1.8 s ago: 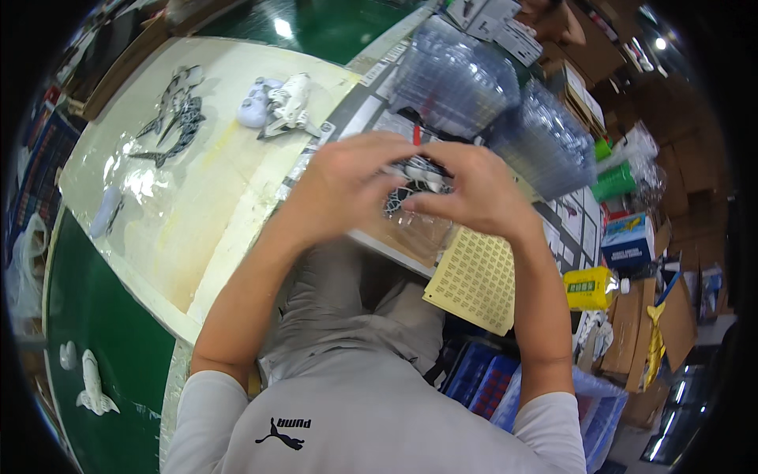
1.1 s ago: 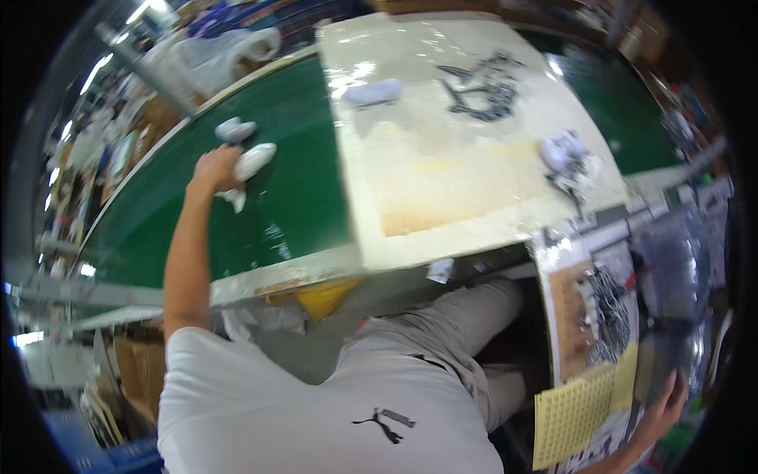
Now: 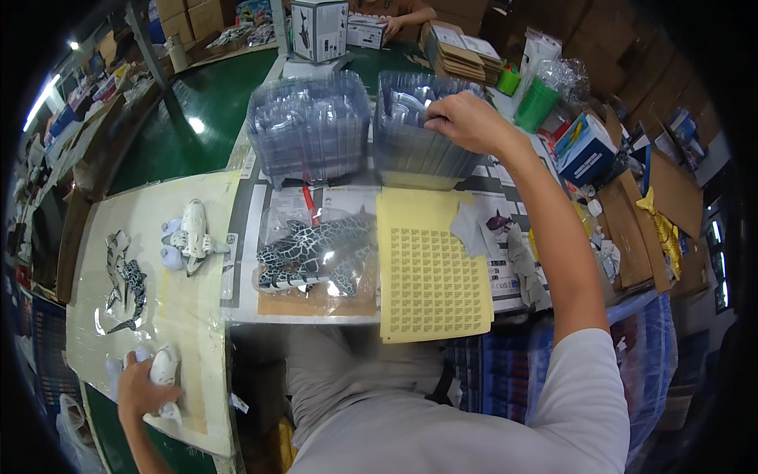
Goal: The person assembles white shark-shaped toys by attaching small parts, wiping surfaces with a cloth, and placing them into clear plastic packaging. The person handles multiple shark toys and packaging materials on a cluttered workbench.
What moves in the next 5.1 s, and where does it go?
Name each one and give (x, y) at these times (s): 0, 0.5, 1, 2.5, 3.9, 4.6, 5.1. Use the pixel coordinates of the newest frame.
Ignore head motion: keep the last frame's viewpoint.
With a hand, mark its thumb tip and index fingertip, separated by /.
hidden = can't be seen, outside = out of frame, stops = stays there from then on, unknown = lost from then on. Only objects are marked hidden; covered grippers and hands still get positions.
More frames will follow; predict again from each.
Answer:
white remote controller: (140, 357) (150, 338) (150, 338) (309, 259) (369, 214) (374, 249) (398, 292)
clear plastic blister lid: (424, 104) (434, 97) (320, 221) (306, 225) stops
left hand: (174, 394)/(155, 374) (195, 350)/(152, 312) (274, 218)/(264, 216) (275, 269)/(318, 256) (233, 228)/(245, 224) (306, 238)/(330, 263) (419, 286)/(411, 259)
right hand: (428, 122)/(434, 123) (481, 66)/(454, 70) (342, 174)/(348, 187) (367, 244)/(352, 230) (362, 201)/(361, 163) (385, 241)/(399, 199) (492, 262)/(486, 264)

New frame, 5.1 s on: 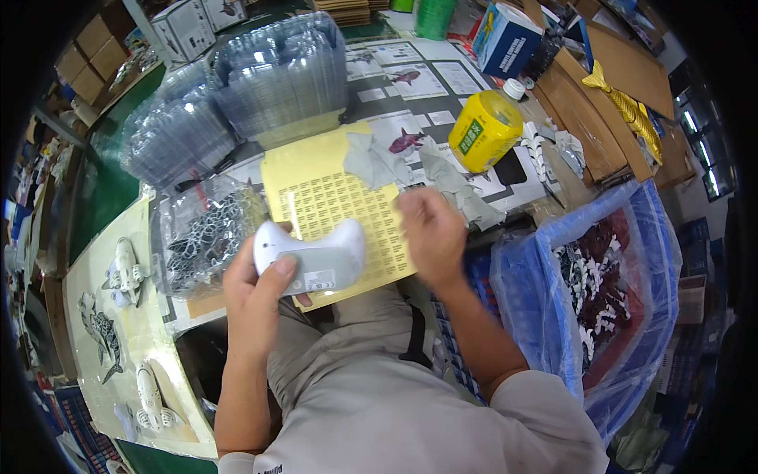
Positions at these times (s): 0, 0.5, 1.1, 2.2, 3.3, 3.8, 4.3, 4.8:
white remote controller: (310, 260) (381, 218) (386, 238) (360, 216) (345, 205) (369, 187) (354, 190) (334, 189)
grey wiping cloth: (420, 172) (392, 161) (377, 170) (407, 157) (405, 154) (417, 199) (425, 192) (401, 172)
left hand: (292, 257)/(289, 227) (385, 225)/(381, 204) (385, 236)/(387, 213) (351, 216)/(349, 188) (333, 205)/(333, 184) (360, 188)/(356, 172) (345, 190)/(345, 180) (326, 193)/(324, 178)
right hand: (400, 195)/(397, 198) (425, 164)/(427, 159) (381, 203)/(380, 198) (357, 151)/(360, 138) (424, 151)/(433, 143) (392, 179)/(393, 170) (439, 144)/(445, 130) (399, 152)/(401, 146)

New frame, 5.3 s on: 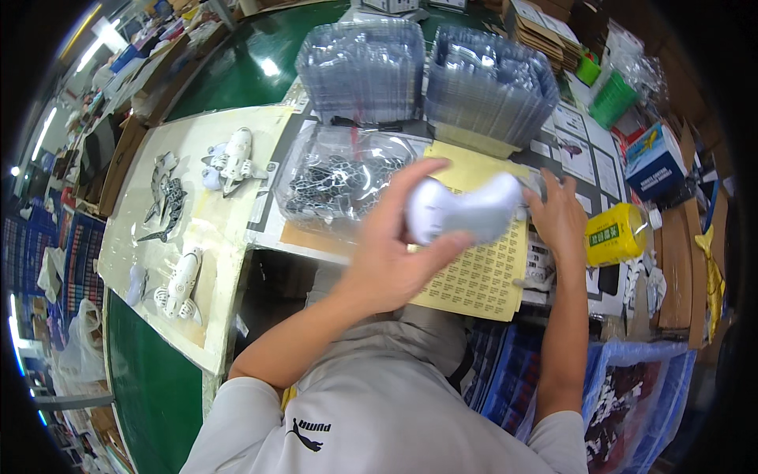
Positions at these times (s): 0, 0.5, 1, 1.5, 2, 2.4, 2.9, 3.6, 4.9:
white toy shark: (181, 284) (181, 284) (181, 284) (181, 284) (181, 284) (187, 283) (265, 290) (409, 295) (433, 277)
white remote controller: (464, 211) (379, 185) (373, 161) (234, 28) (253, 43) (253, 43) hidden hidden hidden
clear tray with black patterned shark: (341, 186) (342, 196) (330, 184) (239, 64) (259, 60) (259, 60) (259, 60) hidden hidden
clear plastic blister lid: (346, 172) (345, 175) (330, 164) (234, 53) (246, 60) (246, 60) hidden hidden hidden
grey wiping cloth: (533, 207) (536, 200) (536, 200) (536, 200) (536, 200) (536, 200) (536, 200) (533, 193) (553, 188)
clear plastic blister tray: (361, 50) (361, 50) (361, 50) (351, 52) (340, 55) outside (345, 186) stops
left hand: (467, 242)/(440, 168) (306, 167)/(288, 156) (280, 157)/(295, 138) (215, 56)/(207, 70) (233, 54)/(231, 65) (191, 292)/(181, 264) (268, 321)/(273, 270) (414, 322)/(418, 263) (446, 302)/(440, 264)
right hand: (536, 187)/(548, 176) (380, 165)/(399, 123) (358, 158)/(393, 100) (361, 67)/(380, 61) (385, 66)/(385, 58) outside (363, 126)/(374, 136) (534, 217)/(534, 208) (523, 221)/(523, 218)

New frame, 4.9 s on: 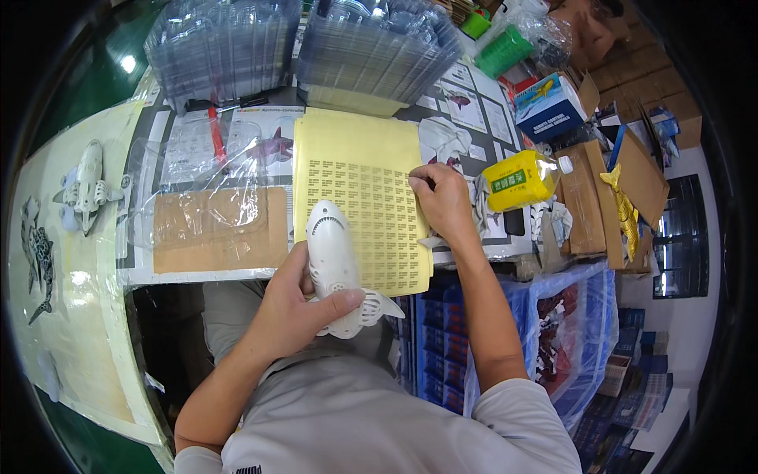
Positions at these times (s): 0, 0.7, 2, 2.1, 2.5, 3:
white toy shark: (335, 268) (339, 269) (336, 262) (337, 262) (335, 257) (350, 253)
left hand: (360, 294)/(338, 249) (361, 297)/(338, 251) (358, 288)/(338, 245) (359, 287)/(340, 245) (361, 281)/(342, 241) (372, 298)/(351, 238)
right hand: (416, 181)/(415, 176) (415, 182)/(417, 176) (416, 174)/(419, 176) (418, 174)/(420, 176) (427, 169)/(422, 178) (373, 224)/(366, 232)

